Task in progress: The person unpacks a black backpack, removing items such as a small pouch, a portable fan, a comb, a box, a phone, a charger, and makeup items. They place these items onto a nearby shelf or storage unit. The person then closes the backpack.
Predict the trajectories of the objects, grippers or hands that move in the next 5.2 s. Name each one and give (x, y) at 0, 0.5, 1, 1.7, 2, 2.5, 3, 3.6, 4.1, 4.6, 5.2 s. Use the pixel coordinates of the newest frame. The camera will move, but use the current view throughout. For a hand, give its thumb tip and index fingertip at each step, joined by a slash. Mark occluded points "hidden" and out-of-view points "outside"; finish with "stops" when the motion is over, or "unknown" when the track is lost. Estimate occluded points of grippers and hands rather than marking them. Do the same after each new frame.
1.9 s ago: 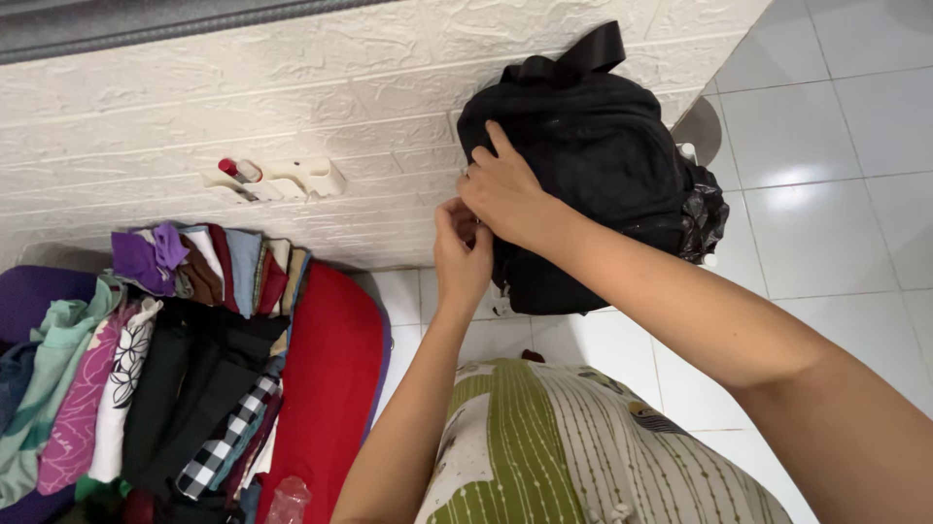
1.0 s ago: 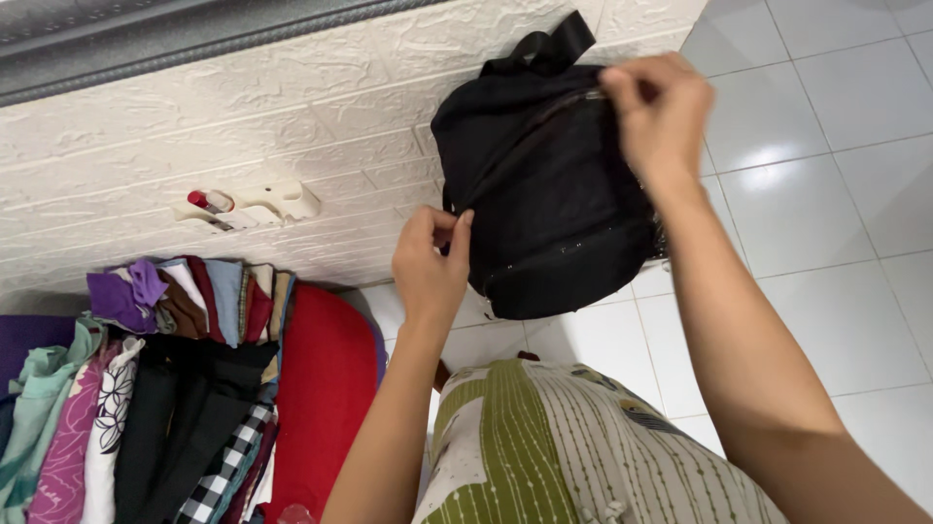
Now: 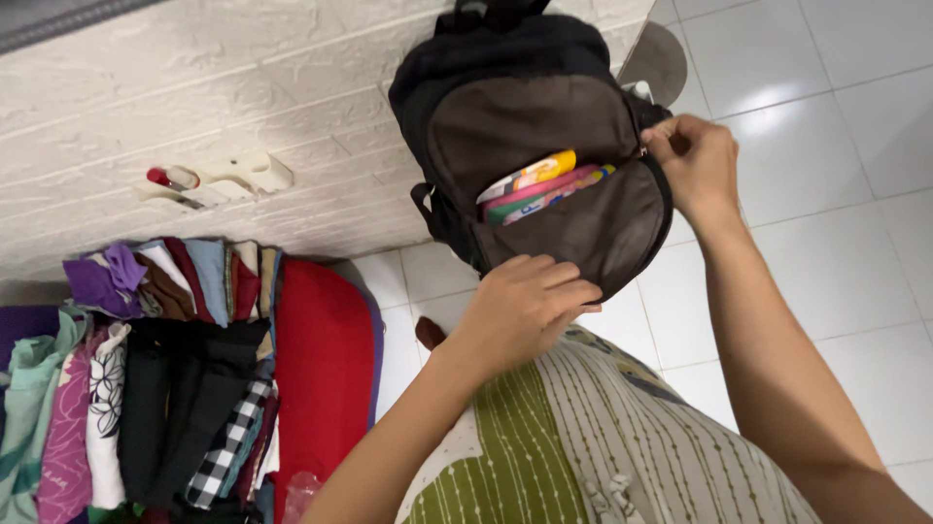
white and yellow sunscreen tube: (531, 173) (515, 198) (524, 125) (465, 211) (460, 225) (413, 239) (424, 235) (541, 226) (777, 212) outside outside
pink spray can: (551, 199) (551, 199) (551, 199) (548, 216) (547, 220) (529, 198) (516, 105) (630, 212) outside outside outside
left hand: (589, 312)/(587, 302) (593, 332)/(588, 320) (582, 308)/(569, 296) (445, 200)/(458, 164) (438, 204)/(455, 169) (399, 211)/(420, 184) (405, 202)/(437, 182) (523, 179)/(568, 187) (741, 156)/(794, 200) outside outside
right hand: (649, 134)/(654, 140) (547, 193)/(530, 175) (532, 136)/(536, 139) (555, 187)/(537, 178) (569, 227)/(548, 200) (561, 213)/(546, 175) (553, 127)/(556, 79) (623, 246)/(611, 184) outside/(827, 250) outside outside

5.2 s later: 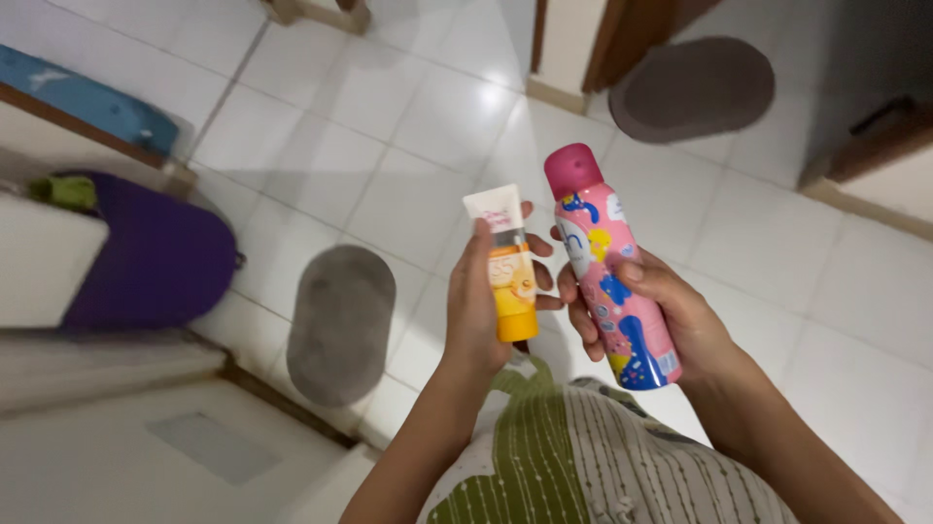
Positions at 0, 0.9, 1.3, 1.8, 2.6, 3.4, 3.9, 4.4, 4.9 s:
white and yellow sunscreen tube: (504, 263) outside outside outside outside outside outside outside outside
pink spray can: (612, 268) outside outside outside outside outside outside stops
left hand: (475, 219)/(527, 204) outside outside outside outside outside outside outside outside
right hand: (630, 261)/(573, 256) outside outside outside outside outside outside outside outside

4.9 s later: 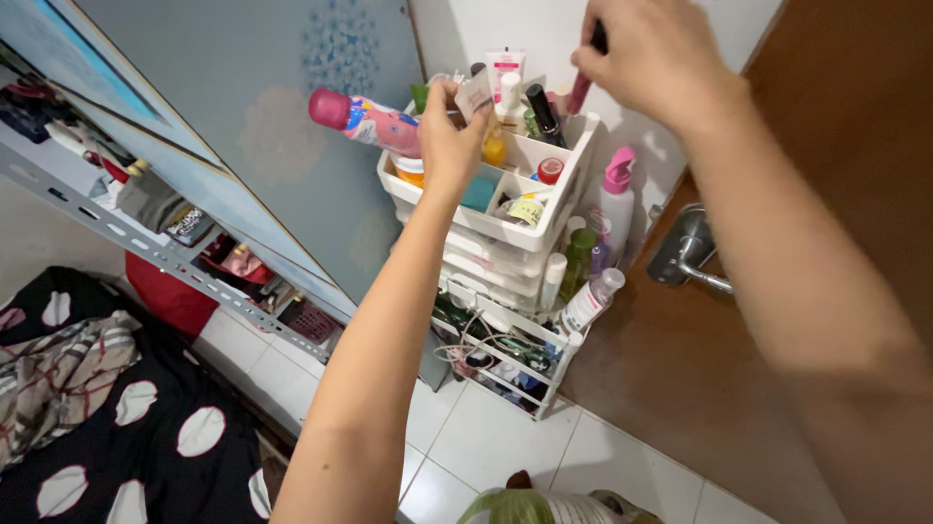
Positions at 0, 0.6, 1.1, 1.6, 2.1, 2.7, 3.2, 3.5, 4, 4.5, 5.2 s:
white and yellow sunscreen tube: (483, 116) (489, 123) (602, 144) hidden hidden hidden hidden hidden hidden hidden hidden
lip gloss with black cap: (588, 67) (568, 109) hidden hidden hidden hidden hidden hidden hidden hidden hidden
left hand: (487, 109)/(466, 98) (497, 124)/(460, 84) (861, 321)/(863, 272) outside outside unknown
right hand: (582, 58)/(594, 45) (570, 127)/(580, 62) (838, 346)/(828, 305) outside outside unknown

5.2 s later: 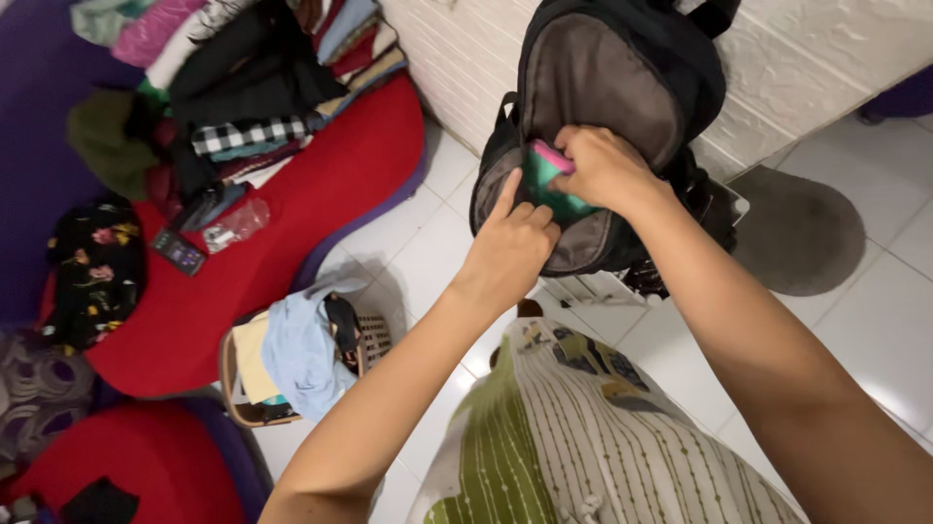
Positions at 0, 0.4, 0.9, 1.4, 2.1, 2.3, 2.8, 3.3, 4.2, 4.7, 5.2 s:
black backpack: (605, 131) (589, 130) (583, 132) (580, 172) (572, 164) (566, 150) (567, 132) (562, 135) (577, 142) stops
green and pink pouch: (554, 178) (547, 178) (537, 179) (616, 135) (701, 174) (726, 271) (583, 383) hidden hidden hidden hidden
left hand: (535, 241)/(544, 240) (544, 242)/(545, 236) (523, 234)/(514, 228) (530, 193)/(541, 189) (565, 204)/(580, 210) (575, 213)/(599, 216) (590, 202)/(594, 205) (589, 199)/(596, 202) (557, 76)/(575, 36) (509, 36)/(520, 32) (554, 229)/(566, 191)
right hand: (563, 184)/(566, 150) (542, 178)/(522, 157) (545, 177)/(535, 158) (621, 132)/(664, 131) (745, 191)/(785, 209) (772, 321)/(810, 314) (595, 424)/(610, 413) (601, 274)/(617, 270) (633, 288)/(621, 285) (664, 146)/(692, 124) (635, 226)/(649, 206)

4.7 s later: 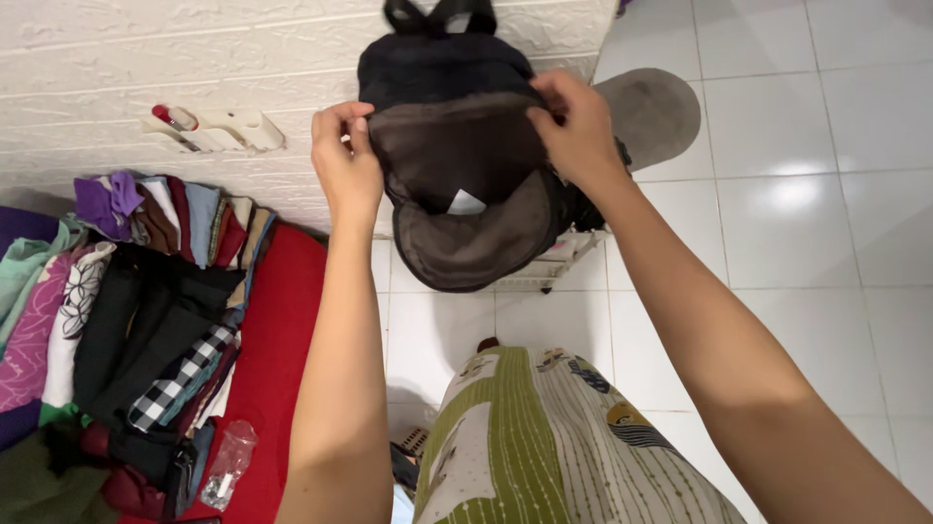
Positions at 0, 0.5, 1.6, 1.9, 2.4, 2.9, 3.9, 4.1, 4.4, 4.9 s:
black backpack: (464, 157) (454, 153) (443, 118) (449, 120) (451, 138) (461, 128) (437, 116) (449, 119) (467, 129) (468, 88)
left hand: (360, 122)/(365, 113) (509, 224)/(491, 193) (491, 157)/(529, 92) (515, 103)/(505, 43) (545, 83)/(535, 93) (418, 14)/(412, 27) (360, 70)/(369, 86) (364, 117)/(376, 134) (398, 179)/(408, 202) (422, 163)/(381, 126)
right hand: (529, 111)/(535, 82) (558, 178)/(554, 157) (571, 95)/(580, 123) (570, 81)/(574, 109) (534, 126)/(548, 101) (525, 121)/(535, 111) (391, 94)/(376, 65) (422, 76)/(412, 59) (433, 76)/(421, 62) (398, 76)/(382, 59)

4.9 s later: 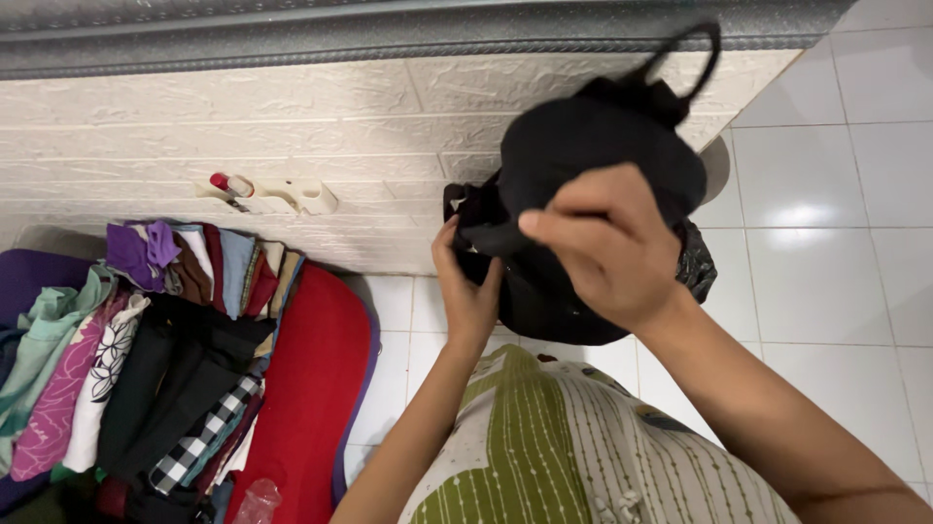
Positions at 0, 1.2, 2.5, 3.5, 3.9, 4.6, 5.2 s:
black backpack: (583, 211) (572, 236) (575, 235) (581, 239) (577, 238) (579, 233) (565, 228)
left hand: (502, 258)/(463, 221) (474, 241)/(481, 239) (513, 202)/(496, 184) (637, 186)/(634, 177) (640, 186)/(635, 186) (527, 154)/(532, 152) (457, 221)/(459, 217)
right hand: (537, 225)/(533, 219) (669, 154)/(672, 148) (667, 255)/(656, 248) (636, 232)/(653, 196) (634, 219)/(670, 191) (615, 221)/(628, 203) (583, 229)/(591, 221)

